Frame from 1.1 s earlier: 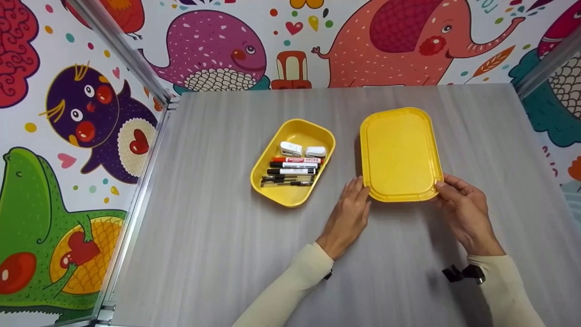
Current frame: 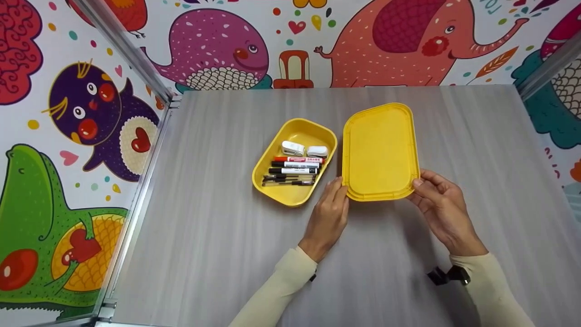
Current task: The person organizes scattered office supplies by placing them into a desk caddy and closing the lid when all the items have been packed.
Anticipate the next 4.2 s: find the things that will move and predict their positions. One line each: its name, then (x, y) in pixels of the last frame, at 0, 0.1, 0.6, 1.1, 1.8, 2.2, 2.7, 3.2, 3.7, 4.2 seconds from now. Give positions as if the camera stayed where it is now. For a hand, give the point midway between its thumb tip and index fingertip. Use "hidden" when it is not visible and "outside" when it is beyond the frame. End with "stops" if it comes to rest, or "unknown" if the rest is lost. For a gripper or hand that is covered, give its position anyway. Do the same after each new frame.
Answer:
yellow plastic lid: (380, 153) (378, 152) (366, 148) (349, 148) (319, 144) (312, 148) (297, 141) (307, 145) (313, 166) (297, 170)
left hand: (347, 197) (346, 196) (339, 198) (326, 200) (314, 198) (308, 167) (299, 137) (287, 145) (283, 159) (270, 155)
right hand: (410, 180) (408, 178) (391, 174) (372, 174) (333, 168) (329, 169) (312, 179) (313, 177) (345, 165) (330, 176)

